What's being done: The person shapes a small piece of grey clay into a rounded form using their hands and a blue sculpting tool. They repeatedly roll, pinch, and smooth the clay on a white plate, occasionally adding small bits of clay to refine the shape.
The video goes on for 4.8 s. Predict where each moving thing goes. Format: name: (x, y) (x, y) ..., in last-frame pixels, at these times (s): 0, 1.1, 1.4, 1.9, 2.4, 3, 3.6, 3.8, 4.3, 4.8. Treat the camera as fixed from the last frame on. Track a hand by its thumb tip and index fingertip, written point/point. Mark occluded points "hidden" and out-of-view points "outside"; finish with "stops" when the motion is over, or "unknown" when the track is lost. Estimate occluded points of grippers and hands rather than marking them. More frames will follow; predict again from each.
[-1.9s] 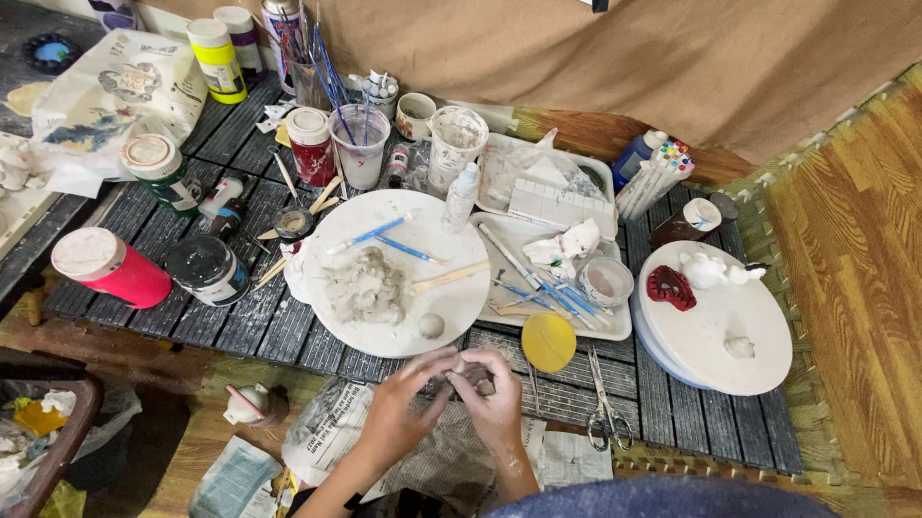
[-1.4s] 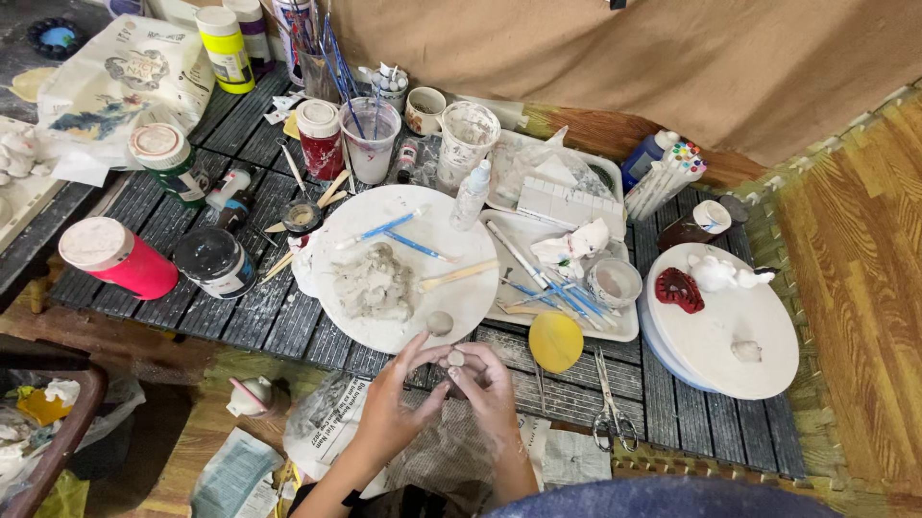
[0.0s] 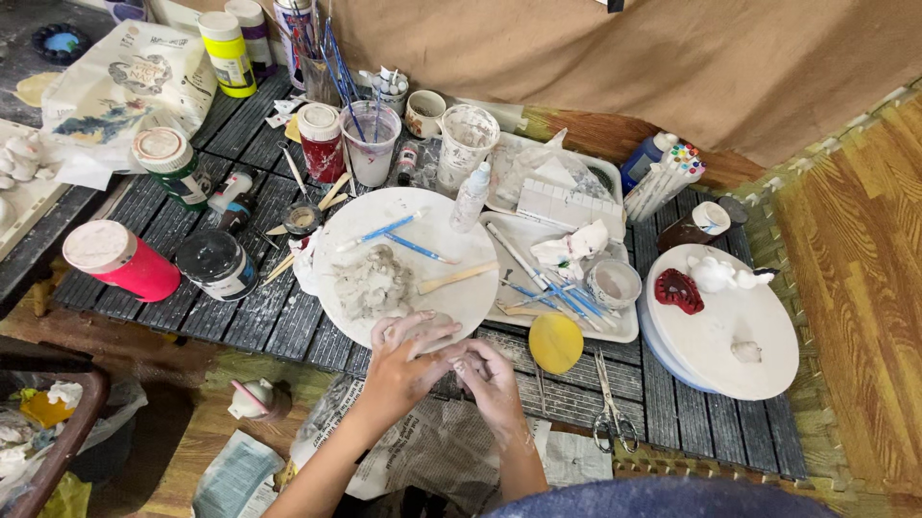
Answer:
small grey clay piece: (460, 366) (450, 379) (448, 383) (456, 378) (465, 374) (443, 382) (447, 382) (451, 379) (450, 371) (450, 368)
left hand: (452, 367)/(461, 347) (447, 382)/(452, 366) (446, 383)/(453, 364) (440, 389)/(453, 371) (440, 390)/(450, 373) (438, 391)/(442, 373) (439, 389)/(440, 373) (437, 386)/(437, 372) (448, 380)/(444, 358) (450, 381)/(446, 349)
right hand: (459, 363)/(458, 351) (462, 375)/(453, 357) (454, 377)/(451, 354) (447, 393)/(449, 353) (442, 390)/(448, 351) (444, 389)/(447, 368) (454, 386)/(455, 374) (456, 388)/(456, 372) (450, 384)/(460, 361) (450, 378)/(456, 356)

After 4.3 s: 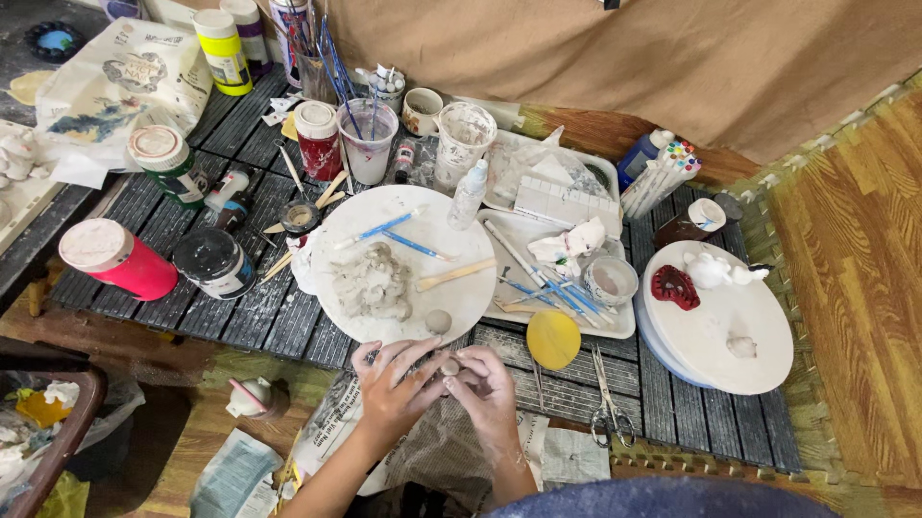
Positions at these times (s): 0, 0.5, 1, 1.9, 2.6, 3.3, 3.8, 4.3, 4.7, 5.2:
small grey clay piece: (449, 367) (449, 364) (467, 351) (470, 347) (454, 358) (455, 312) (457, 318) (456, 317) (454, 315) (464, 306)
left hand: (447, 376)/(443, 355) (449, 377)/(445, 346) (375, 311)/(365, 283) (384, 273)/(382, 261) (448, 369)/(454, 347) (430, 343)/(424, 311) stops
right hand: (449, 380)/(458, 357) (449, 375)/(455, 352) (478, 354)/(474, 343) (483, 355)/(482, 342) (454, 368)/(465, 365) (459, 323)/(465, 316) (464, 332)/(471, 317) (463, 328)/(471, 311) (457, 327)/(462, 310) (472, 308)/(470, 297)

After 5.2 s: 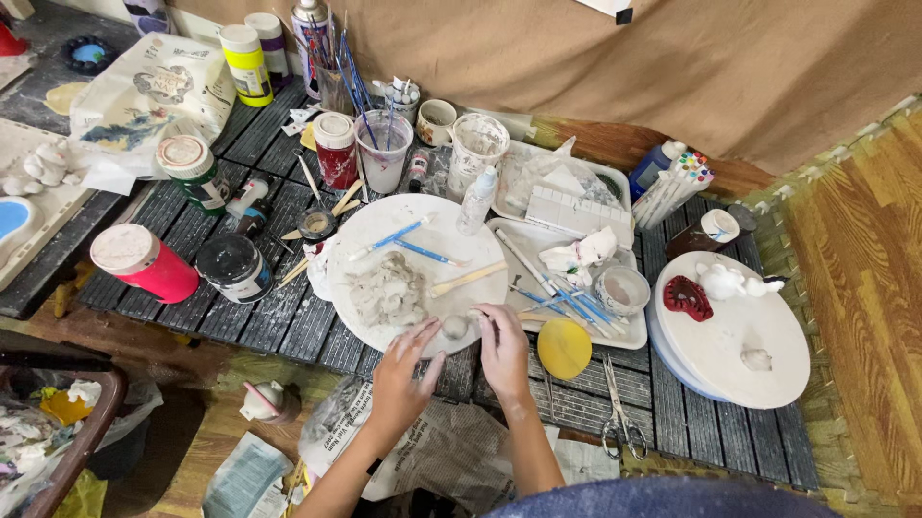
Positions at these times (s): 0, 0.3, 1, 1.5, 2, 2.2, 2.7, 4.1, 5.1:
small grey clay piece: (474, 315) hidden hidden hidden hidden hidden hidden hidden (516, 325)
left hand: (444, 356)/(437, 320) (400, 313)/(442, 306) (376, 363)/(429, 305) (363, 390)/(430, 325) (392, 429)/(469, 326) (432, 399)/(475, 300) (388, 429)/(445, 332) (400, 336)/(441, 309) (386, 335)/(402, 321)
right hand: (482, 317)/(479, 306) (434, 376)/(434, 359) (430, 446)/(423, 346) (414, 472)/(419, 373) (465, 433)/(498, 317) (461, 471)/(490, 357) (408, 431)/(474, 339) (393, 374)/(401, 328) (537, 339)/(527, 324)

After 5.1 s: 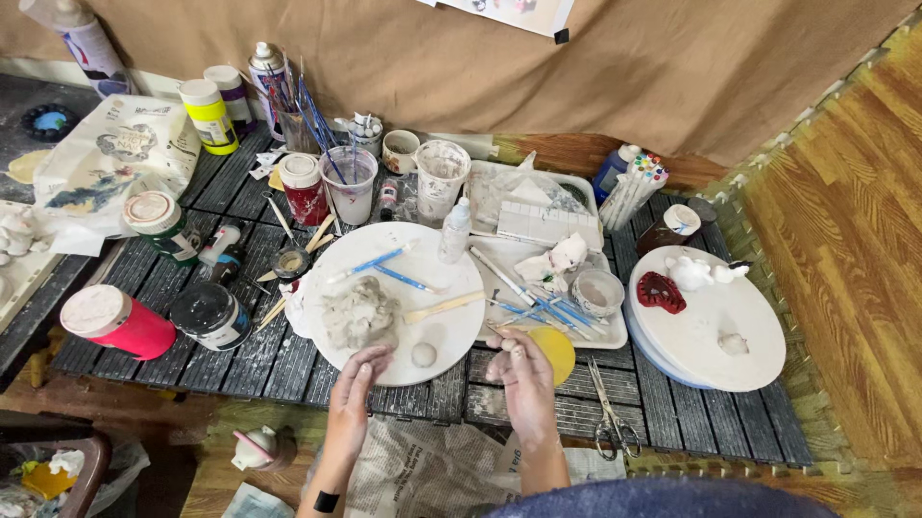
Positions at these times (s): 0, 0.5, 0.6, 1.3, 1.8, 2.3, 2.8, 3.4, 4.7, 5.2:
small grey clay piece: (494, 341) (468, 339) (463, 340) hidden hidden (452, 352) (454, 339) stops
left hand: (366, 365)/(382, 349) (365, 366)/(374, 350) (366, 366)/(375, 350) (370, 366)/(377, 352) (370, 366)/(373, 346) (370, 366)/(372, 345) (380, 370)/(382, 351) stops
right hand: (516, 352)/(505, 338) (474, 351)/(475, 334) (462, 349)/(471, 333) (444, 377)/(452, 347) (452, 369)/(454, 348) (453, 369)/(459, 346) (453, 349)/(454, 331) (452, 348)/(461, 325) (447, 354)/(460, 337) (447, 362)/(462, 325)

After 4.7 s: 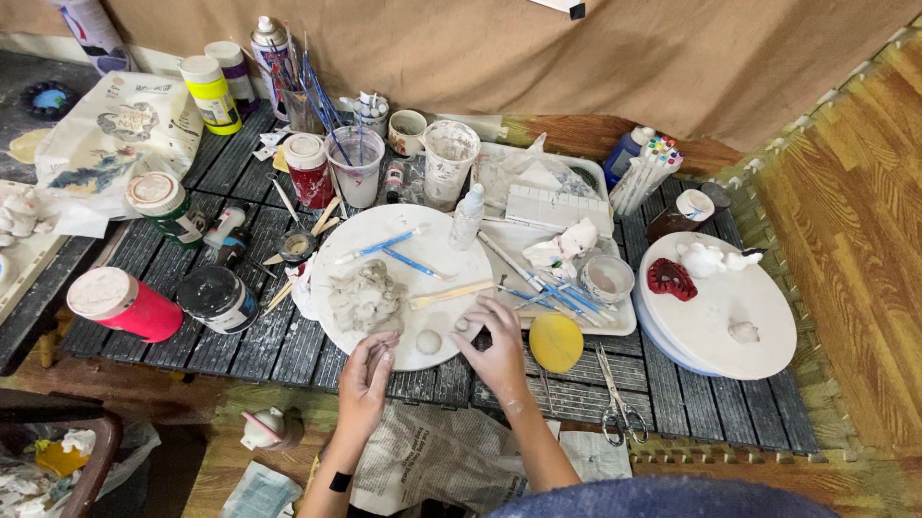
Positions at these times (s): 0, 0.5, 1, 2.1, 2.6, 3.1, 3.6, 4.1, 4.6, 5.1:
small grey clay piece: (462, 325) (463, 324) (464, 325) (438, 340) (437, 341) (442, 344) (459, 342) (452, 358) (422, 360) (401, 353)
blue sculpting tool: (412, 262) (412, 262) (412, 262) (412, 262) (412, 262) (412, 262) (412, 262) (412, 262) (412, 262) (456, 258)
left hand: (390, 355)/(391, 335) (389, 354)/(391, 334) (387, 353)/(390, 334) (349, 334)/(357, 321) (346, 330)/(354, 320) (353, 335)/(359, 323) (393, 357)/(390, 335) (446, 382)/(441, 348) (425, 373)/(419, 350) (410, 363)/(401, 340)
right hand: (457, 338)/(470, 320) (457, 345)/(472, 308) (466, 339)/(464, 315) (466, 344)/(438, 340) (451, 346)/(441, 327) (437, 353)/(443, 335) (462, 348)/(460, 329) (461, 356)/(458, 347) (451, 303)/(445, 298) (480, 278)/(481, 268)

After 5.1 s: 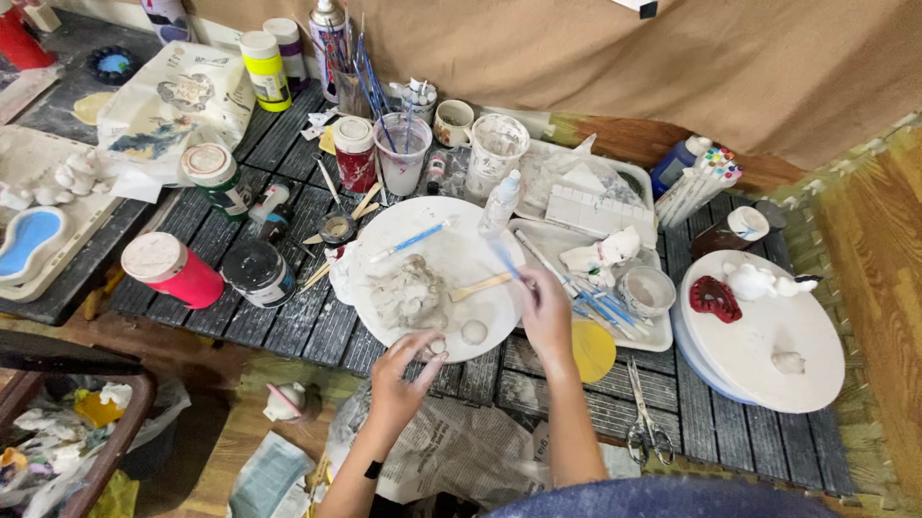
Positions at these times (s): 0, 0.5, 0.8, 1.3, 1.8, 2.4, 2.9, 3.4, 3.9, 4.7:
small grey clay piece: (436, 347) (458, 368) (456, 354) (456, 355) (456, 355) (464, 360) (465, 359) (463, 359) hidden hidden
blue sculpting tool: (506, 260) (549, 325) (569, 356) (557, 357) (543, 355) (546, 355) (537, 367) (517, 363) (547, 329) (547, 332)
left hand: (445, 358)/(439, 334) (476, 374)/(450, 361) (465, 366)/(458, 342) (465, 364)/(456, 340) (468, 365)/(458, 342) (475, 372)/(474, 338) (476, 370)/(469, 326) (475, 371)/(467, 330) (464, 345)/(466, 313) (478, 292)/(491, 275)
right hand: (520, 282)/(522, 272) (531, 354)/(531, 340) (535, 351)/(538, 343) (523, 342)/(522, 338) (506, 343)/(504, 341) (509, 342)/(508, 342) (508, 337)/(512, 329) (494, 339)/(498, 330) (514, 316)/(524, 306) (516, 310)/(522, 301)

